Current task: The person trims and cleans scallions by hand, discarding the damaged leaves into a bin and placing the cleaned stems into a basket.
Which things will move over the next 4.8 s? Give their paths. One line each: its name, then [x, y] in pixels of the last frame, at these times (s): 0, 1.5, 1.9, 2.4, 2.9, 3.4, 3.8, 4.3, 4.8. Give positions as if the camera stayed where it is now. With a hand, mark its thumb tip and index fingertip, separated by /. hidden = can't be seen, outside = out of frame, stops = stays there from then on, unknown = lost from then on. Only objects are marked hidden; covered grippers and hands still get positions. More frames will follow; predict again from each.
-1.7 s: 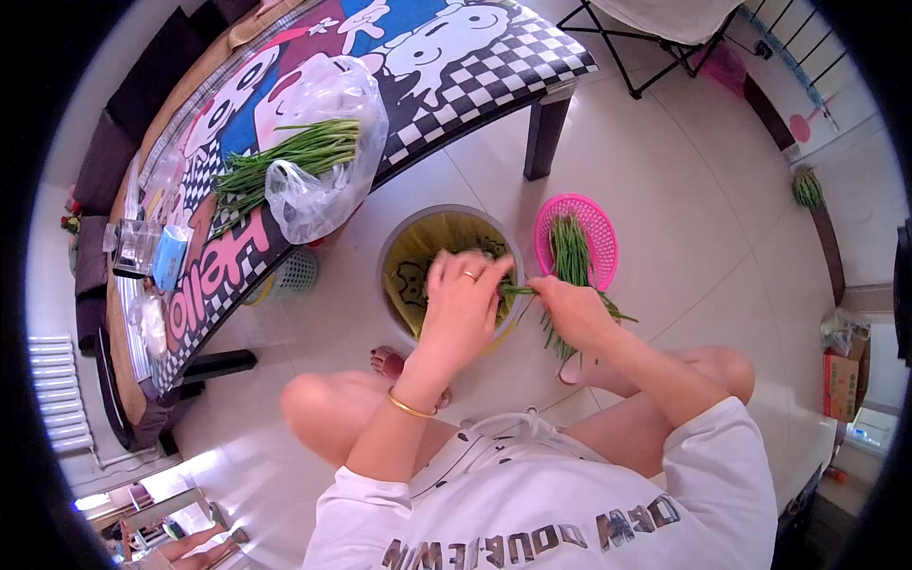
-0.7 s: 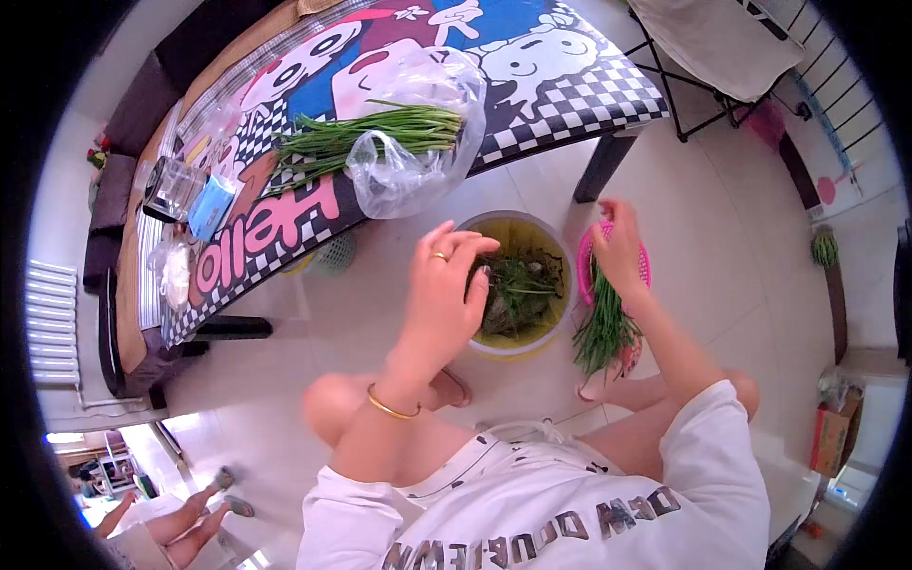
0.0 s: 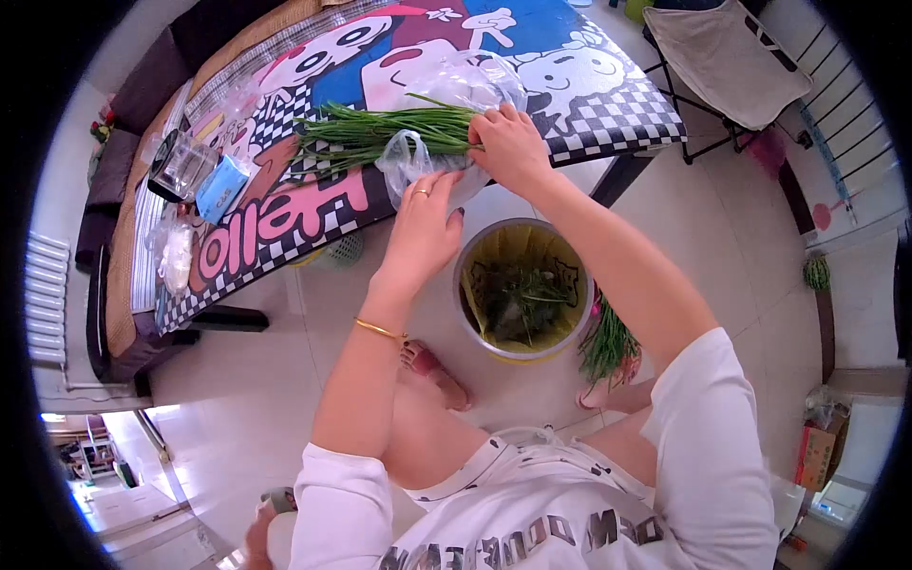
small bunch of scallions: hidden [458, 89] [444, 119] [443, 120] [453, 129] [454, 138] [450, 133] [457, 137] [459, 136]
left hand: [452, 213]/[454, 175] [456, 174]/[460, 152] [468, 150]/[483, 137] stops
right hand: [475, 154]/[479, 139] [488, 117]/[481, 120] [492, 159]/[481, 161] [487, 169]/[485, 170] [498, 180]/[492, 175] [501, 169]/[491, 173] [497, 177]/[493, 174] [503, 170]/[495, 173] [500, 165]/[494, 168]

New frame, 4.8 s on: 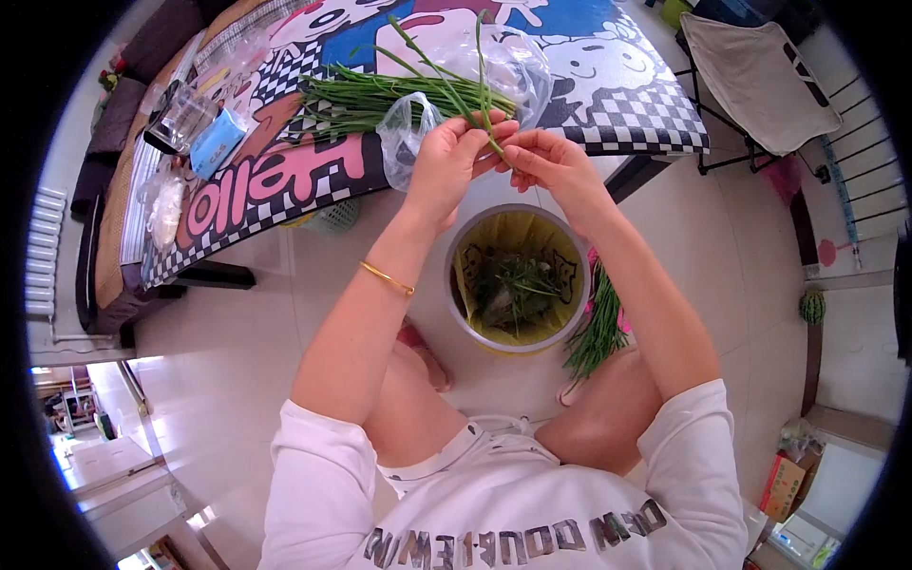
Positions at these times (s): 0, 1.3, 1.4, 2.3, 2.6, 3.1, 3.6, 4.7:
right hand: [511, 148]/[503, 151] [518, 149]/[508, 146] [521, 149]/[509, 146] [566, 100]/[572, 123] [524, 131]/[537, 143] [535, 171]/[535, 175] [518, 165]/[520, 163] [497, 139]/[497, 137]

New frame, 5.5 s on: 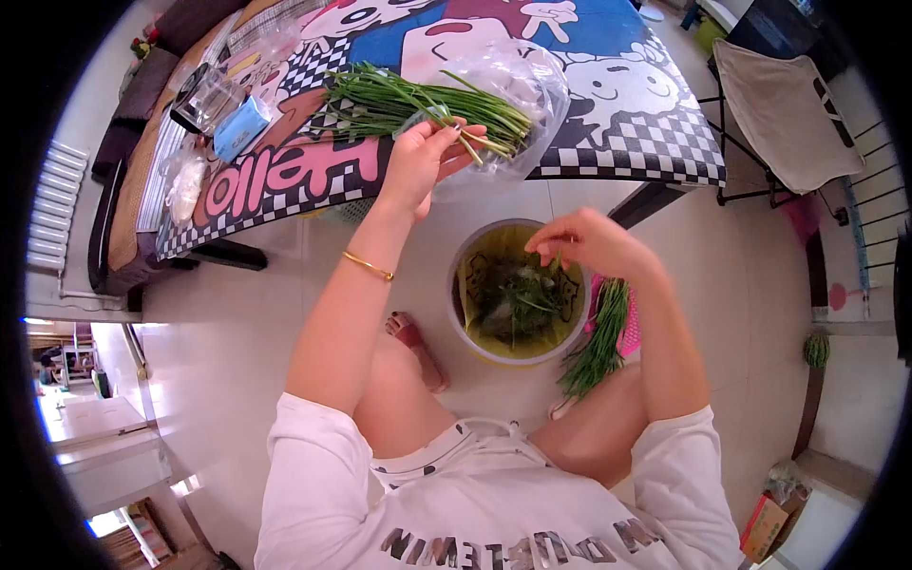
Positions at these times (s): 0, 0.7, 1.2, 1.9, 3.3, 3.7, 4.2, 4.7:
small bunch of scallions: [442, 120] [499, 136] [526, 157] [482, 163] [530, 315] [517, 325] [526, 323] [529, 323]
left hand: [453, 126]/[465, 123] [513, 180]/[529, 173] [527, 240]/[539, 229] [491, 183]/[518, 177] [533, 320]/[542, 332] [523, 325]/[532, 338] [529, 328]/[537, 338] [532, 325]/[540, 335]
right hand: [547, 250]/[540, 247] [533, 171]/[530, 159] [526, 187]/[514, 178] [516, 264]/[513, 243] [553, 249]/[548, 247] [551, 263]/[535, 258] [551, 259]/[534, 258] [553, 288]/[531, 259]

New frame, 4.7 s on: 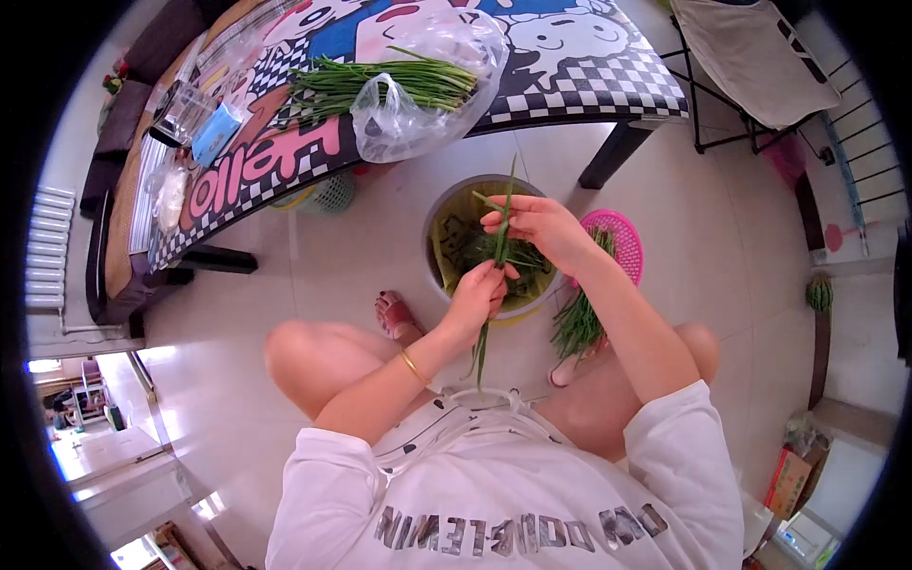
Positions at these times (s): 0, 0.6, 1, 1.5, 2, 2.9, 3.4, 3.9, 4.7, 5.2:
small bunch of scallions: [499, 265] [504, 263] [508, 265] [510, 282] [518, 302] [506, 295] [506, 296] [490, 289] [473, 289] [484, 291]
left hand: [502, 267]/[513, 277] [506, 269]/[517, 279] [510, 270]/[520, 280] [516, 289]/[524, 298] [525, 303]/[534, 314] [511, 293]/[521, 306] [509, 299]/[518, 311] [495, 290]/[504, 302] [475, 287]/[487, 297] [487, 292]/[498, 303]
right hand: [516, 225]/[492, 201] [512, 212]/[493, 206] [517, 205]/[495, 206] [518, 206]/[499, 210] [509, 222]/[498, 228] [508, 216]/[497, 222] [501, 216]/[491, 225] [505, 223]/[486, 227] [516, 239]/[519, 241] [498, 229]/[485, 235]

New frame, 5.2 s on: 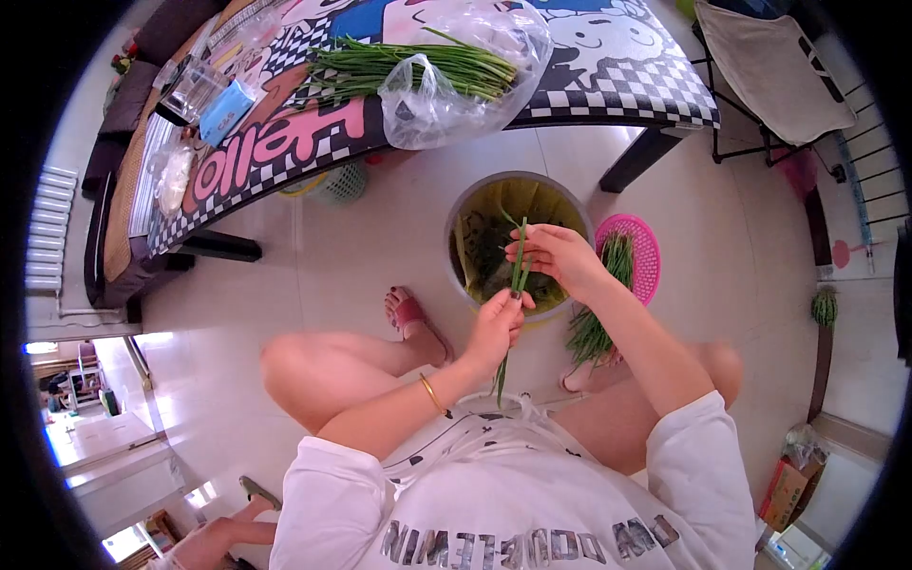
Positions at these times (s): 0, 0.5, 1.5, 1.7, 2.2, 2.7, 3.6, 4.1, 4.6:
small bunch of scallions: [514, 294] [525, 306] [548, 294] [586, 284] [744, 228] [627, 290] hidden hidden hidden
left hand: [518, 294]/[529, 307] [530, 308]/[538, 321] [486, 198]/[489, 197] [524, 207]/[538, 202] [534, 224]/[533, 206] [514, 231]/[519, 203] [512, 236]/[518, 205] [496, 244]/[504, 210] [485, 245]/[493, 210]
right hand: [532, 229]/[517, 234] [538, 221]/[531, 227] [555, 304]/[543, 271] [591, 292]/[585, 275] [766, 228]/[754, 230] [640, 257]/[637, 271] [548, 76]/[549, 67] [479, 70]/[492, 58] [465, 21]/[476, 15]

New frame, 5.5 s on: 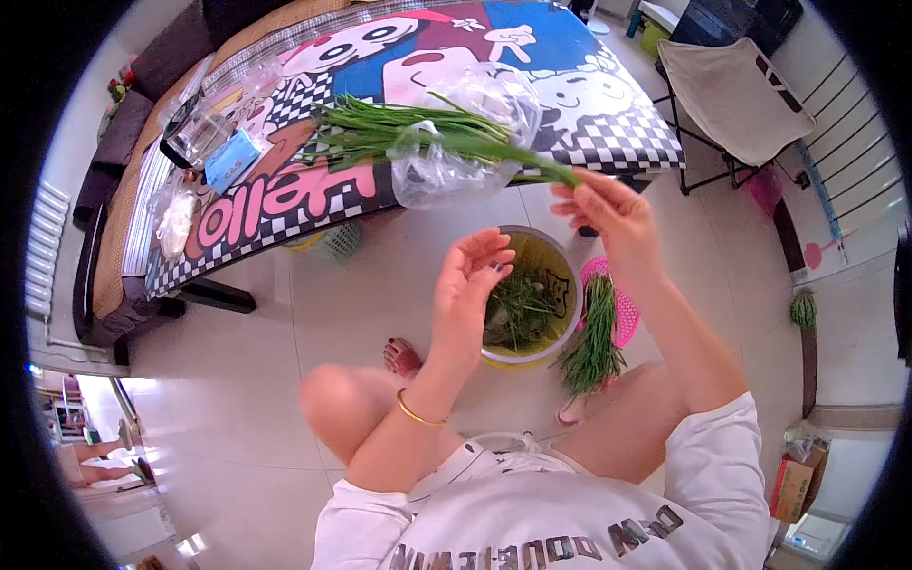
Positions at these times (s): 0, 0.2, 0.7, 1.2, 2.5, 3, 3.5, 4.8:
small bunch of scallions: [499, 150] [473, 249] [459, 277] [440, 279] [412, 266] [425, 257] [460, 241] [517, 247]
left hand: [495, 268]/[496, 235] [513, 267]/[522, 246] [509, 275]/[504, 264] [484, 271]/[480, 265] [443, 262]/[438, 254] [461, 251]/[458, 245] [507, 255]/[494, 240] [522, 279]/[528, 260]
right hand: [582, 188]/[565, 172] [569, 269]/[561, 248] [551, 288]/[548, 255] [550, 264]/[553, 261] [552, 266]/[552, 259] [554, 269]/[556, 261] [533, 283]/[527, 273] [550, 287]/[532, 261]

